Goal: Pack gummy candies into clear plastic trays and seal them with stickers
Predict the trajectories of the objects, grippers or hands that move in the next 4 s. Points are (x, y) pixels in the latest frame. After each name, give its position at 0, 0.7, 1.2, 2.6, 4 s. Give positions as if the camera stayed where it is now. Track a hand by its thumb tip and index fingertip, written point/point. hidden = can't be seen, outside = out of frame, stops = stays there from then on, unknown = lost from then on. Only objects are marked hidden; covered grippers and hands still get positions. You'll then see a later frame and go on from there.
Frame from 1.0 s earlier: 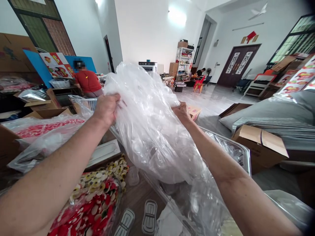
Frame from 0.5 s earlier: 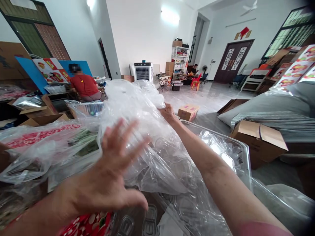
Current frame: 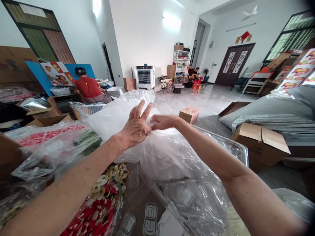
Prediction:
large clear plastic bag: (143, 141) (140, 133) (128, 133) (125, 141) (119, 144)
left hand: (147, 130)/(147, 131) (134, 116)/(133, 120) (111, 110)/(115, 111) (89, 130)/(98, 127) (85, 136)/(94, 134)
right hand: (151, 129)/(153, 129) (172, 148)/(172, 154) (177, 142)/(172, 142) (168, 150)/(165, 140) (163, 154)/(160, 150)

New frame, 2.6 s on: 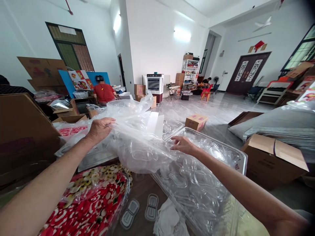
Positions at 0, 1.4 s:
right hand: (171, 149)/(169, 141) (166, 151)/(164, 149)

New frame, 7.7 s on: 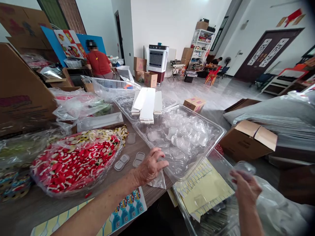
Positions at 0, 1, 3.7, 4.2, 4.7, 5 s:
left hand: (160, 163)/(168, 165) (144, 169)/(156, 164) unknown
right hand: (233, 169)/(234, 171) (217, 181)/(220, 181) (191, 192)/(193, 188) (230, 164)/(228, 162) (174, 153)/(171, 150) (174, 153)/(172, 150)

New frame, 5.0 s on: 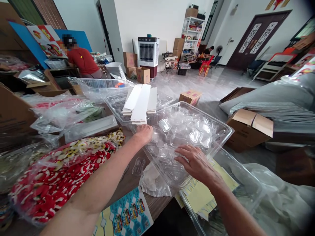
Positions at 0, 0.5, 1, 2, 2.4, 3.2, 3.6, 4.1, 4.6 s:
left hand: (147, 137)/(148, 134) (144, 129)/(146, 129) (141, 127)/(142, 128) (141, 133)/(141, 136) (138, 134)/(139, 137) (168, 159)/(169, 150) (149, 135)/(149, 136) (148, 130)/(148, 131) (173, 147)/(173, 141)
right hand: (176, 157)/(174, 154) (178, 154)/(175, 150) (161, 132)/(159, 134) (151, 131)/(149, 130) (157, 131)/(154, 132) (203, 138)/(199, 131) (196, 130)/(191, 125) (191, 130)/(185, 128) (208, 131)/(206, 127)

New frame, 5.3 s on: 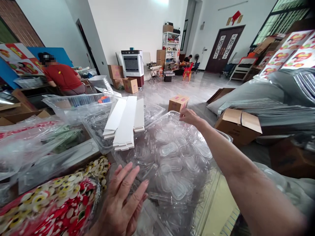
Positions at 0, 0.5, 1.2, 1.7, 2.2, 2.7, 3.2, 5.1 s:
left hand: (139, 193)/(148, 184) (147, 173)/(139, 149) (138, 160)/(145, 147) (130, 161)/(136, 153) (129, 165)/(131, 152) (147, 158)/(140, 140) (142, 157)/(143, 135) unknown
right hand: (181, 120)/(181, 120) (161, 155)/(167, 153) (178, 122)/(176, 120) (175, 125)/(176, 123) (174, 120)/(176, 123) (160, 154)/(163, 158) (210, 140)/(203, 138) outside

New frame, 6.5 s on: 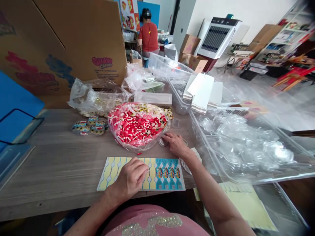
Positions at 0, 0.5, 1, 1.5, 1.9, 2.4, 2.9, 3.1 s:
small clear clamshell tray: (164, 141) (162, 148) (155, 153) (142, 149) (142, 150) (131, 147) (126, 153) (127, 154)
small clear clamshell tray: hidden hidden hidden (169, 144) (163, 146) (154, 148) stops
left hand: (145, 169)/(148, 172) (169, 154)/(165, 141) (163, 157)/(161, 150) (153, 150)/(146, 144) (150, 151)/(148, 147) (137, 151)/(137, 139) (134, 147)/(138, 143) (133, 150)/(134, 148)
right hand: (171, 143)/(163, 138) (167, 159)/(165, 145) (159, 162)/(158, 147) (172, 148)/(171, 141) (149, 149)/(148, 149) (155, 129)/(154, 130) (136, 148)/(139, 149) (140, 142)/(141, 145)

